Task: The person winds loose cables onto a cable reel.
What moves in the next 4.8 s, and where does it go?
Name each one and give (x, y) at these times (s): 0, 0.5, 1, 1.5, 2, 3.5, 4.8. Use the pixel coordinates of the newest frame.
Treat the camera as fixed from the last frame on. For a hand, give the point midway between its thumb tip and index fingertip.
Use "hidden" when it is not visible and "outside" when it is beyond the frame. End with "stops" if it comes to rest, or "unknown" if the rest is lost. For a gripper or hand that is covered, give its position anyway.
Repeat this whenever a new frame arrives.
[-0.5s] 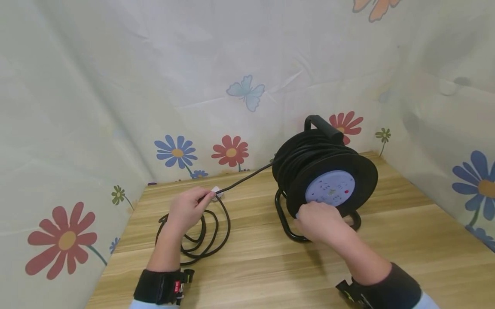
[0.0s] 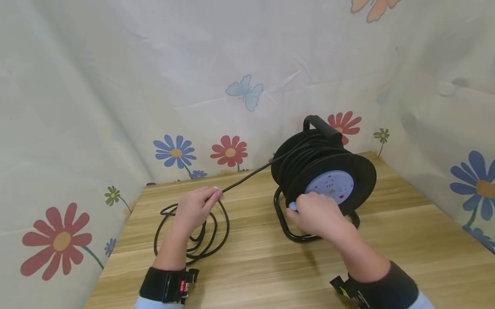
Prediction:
black cable with white plug: (207, 219) (210, 223) (228, 217) (233, 214) (221, 206) (232, 207) (210, 198)
left hand: (227, 193) (244, 185) (259, 177) (270, 171) (283, 167) (232, 191) (180, 176)
right hand: (299, 213) (308, 190) (322, 177) (336, 167) (358, 168) (364, 175) (367, 179)

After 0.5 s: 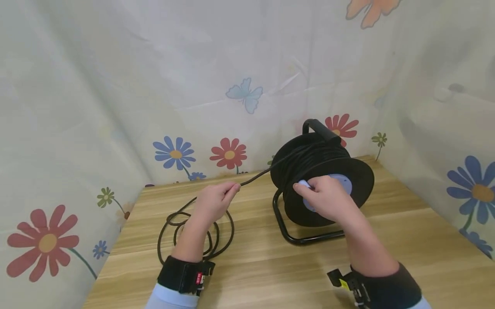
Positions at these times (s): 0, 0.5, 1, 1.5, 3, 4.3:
black cable with white plug: (209, 225) (227, 218) (232, 216) (221, 208) (231, 209) (210, 199)
left hand: (243, 186) (258, 179) (270, 173) (282, 169) (231, 193) (179, 178)
right hand: (307, 192) (321, 179) (335, 170) (356, 170) (362, 178) (365, 182)

